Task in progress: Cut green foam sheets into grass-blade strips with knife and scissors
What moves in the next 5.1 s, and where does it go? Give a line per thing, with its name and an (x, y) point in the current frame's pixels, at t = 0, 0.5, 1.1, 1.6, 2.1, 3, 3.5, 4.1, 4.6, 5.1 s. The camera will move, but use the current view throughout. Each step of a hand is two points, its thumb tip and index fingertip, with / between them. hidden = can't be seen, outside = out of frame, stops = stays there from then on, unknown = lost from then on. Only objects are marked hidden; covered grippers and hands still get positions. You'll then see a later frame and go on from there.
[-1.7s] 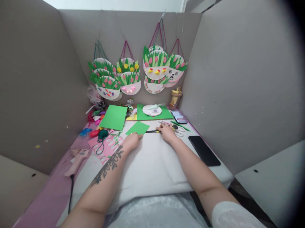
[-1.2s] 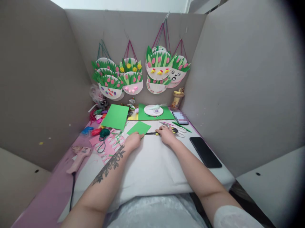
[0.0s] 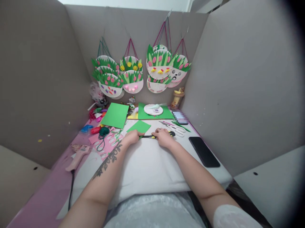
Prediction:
green foam strip: hidden hidden hidden hidden hidden (150, 131) (156, 126) (146, 125) (142, 129) (141, 124)
left hand: (137, 136)/(143, 135) (138, 137)/(143, 135) (137, 136)/(142, 135) (141, 137)/(139, 137) (138, 140)/(138, 142) (140, 133)/(140, 136) (139, 138)/(142, 139) (144, 131)/(143, 131) (136, 123)/(135, 128) (138, 124)/(137, 127)
right hand: (158, 137)/(152, 136) (159, 137)/(153, 136) (155, 141)/(148, 139) (159, 142)/(151, 139) (155, 137)/(151, 133) (156, 129)/(155, 126) (162, 124)/(162, 126) (154, 129)/(155, 127) (150, 134)/(151, 135) (151, 131)/(151, 133)

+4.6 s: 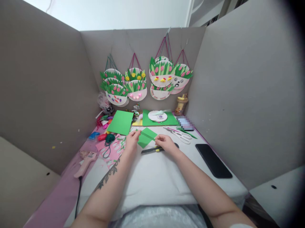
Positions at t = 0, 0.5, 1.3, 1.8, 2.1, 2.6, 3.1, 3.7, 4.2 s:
white-handled scissors: (179, 134) (179, 134) (179, 134) (179, 134) (179, 133) (177, 130) (150, 139) (146, 142) (146, 143)
green foam strip: (146, 136) (146, 130) (144, 133) (142, 132) (138, 132) (136, 131) (129, 131) stops
left hand: (140, 130)/(139, 135) (143, 131)/(141, 133) (153, 137)/(150, 141) (148, 135)/(145, 140) (146, 134)/(144, 139) (145, 133)/(143, 135) (135, 129)/(135, 133) stops
right hand: (155, 141)/(156, 142) (155, 138)/(156, 139) (155, 140)/(156, 142) (185, 137)/(184, 135) (183, 139)/(182, 136) (176, 134)/(178, 133) (160, 144)/(154, 149) (154, 148)/(149, 151) (150, 150)/(151, 151)

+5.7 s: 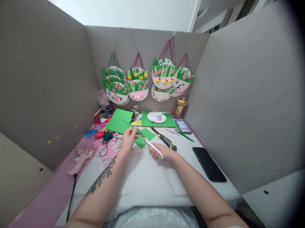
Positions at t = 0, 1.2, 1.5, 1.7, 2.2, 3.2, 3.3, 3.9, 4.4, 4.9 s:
right hand: (150, 153)/(150, 151) (154, 155)/(155, 151) stops

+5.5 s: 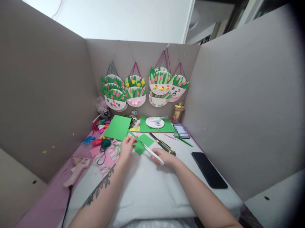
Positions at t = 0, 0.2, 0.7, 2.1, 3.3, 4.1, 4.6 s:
green foam strip: (133, 137) (133, 137) (135, 141) (142, 148) (145, 150) (148, 147) (151, 154)
left hand: (135, 137)/(135, 139) (135, 137)/(135, 139) (137, 139)/(137, 142) (139, 139)/(138, 142) (142, 141)/(140, 144) (150, 148)/(149, 148) (141, 141)/(142, 145)
right hand: (153, 161)/(154, 158) (154, 161)/(154, 158) (153, 161)/(154, 158) (154, 161)/(154, 158) (153, 149)/(152, 150) (148, 150)/(149, 154) (148, 153)/(150, 156)

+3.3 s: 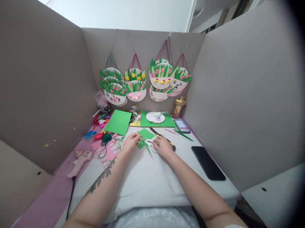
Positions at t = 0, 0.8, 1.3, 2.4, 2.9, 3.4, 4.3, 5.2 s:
green foam strip: (145, 144) (148, 141) (151, 147) (158, 136) (153, 135) (148, 144) (156, 137) (154, 138)
thin green foam strip: hidden hidden (142, 139) (145, 145) (143, 144) (137, 136) hidden hidden
left hand: (142, 135)/(140, 138) (150, 141)/(149, 142) (141, 135)/(142, 139) (148, 140)/(144, 139) (147, 143)/(148, 144) (136, 135)/(137, 136) (149, 144)/(147, 148) (146, 143)/(144, 147)
right hand: (153, 143)/(152, 144) (148, 144)/(149, 148) (148, 147)/(150, 150) (153, 139)/(152, 137) (150, 142)/(149, 145) (152, 141)/(151, 145) (152, 140)/(155, 142) (160, 134)/(161, 135)

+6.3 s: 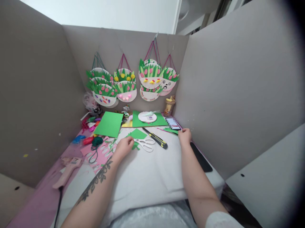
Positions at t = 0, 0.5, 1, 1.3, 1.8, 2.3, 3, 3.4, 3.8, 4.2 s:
black and yellow utility knife: (156, 138) (156, 138) (156, 138) (156, 138) (156, 138) (156, 138) (156, 138) (155, 139) (156, 136) (165, 138)
thin green foam strip: hidden hidden hidden hidden (139, 140) (142, 139) (172, 130) stops
left hand: (132, 141)/(134, 143) (133, 143)/(134, 145) (134, 143)/(136, 146) (142, 140)/(143, 141) (136, 141)/(136, 138) (136, 140)/(136, 140) (131, 136)/(130, 136) (131, 142)/(133, 141) (134, 147)/(136, 146) (135, 148)/(139, 148)
right hand: (180, 132)/(182, 130) (176, 136)/(173, 133) (170, 135)/(171, 135) (152, 138)/(152, 139) (145, 144)/(144, 144) (148, 140)/(149, 141) (180, 136)/(179, 134) (159, 136)/(157, 134) (160, 138)/(157, 135) (148, 142)/(148, 139)

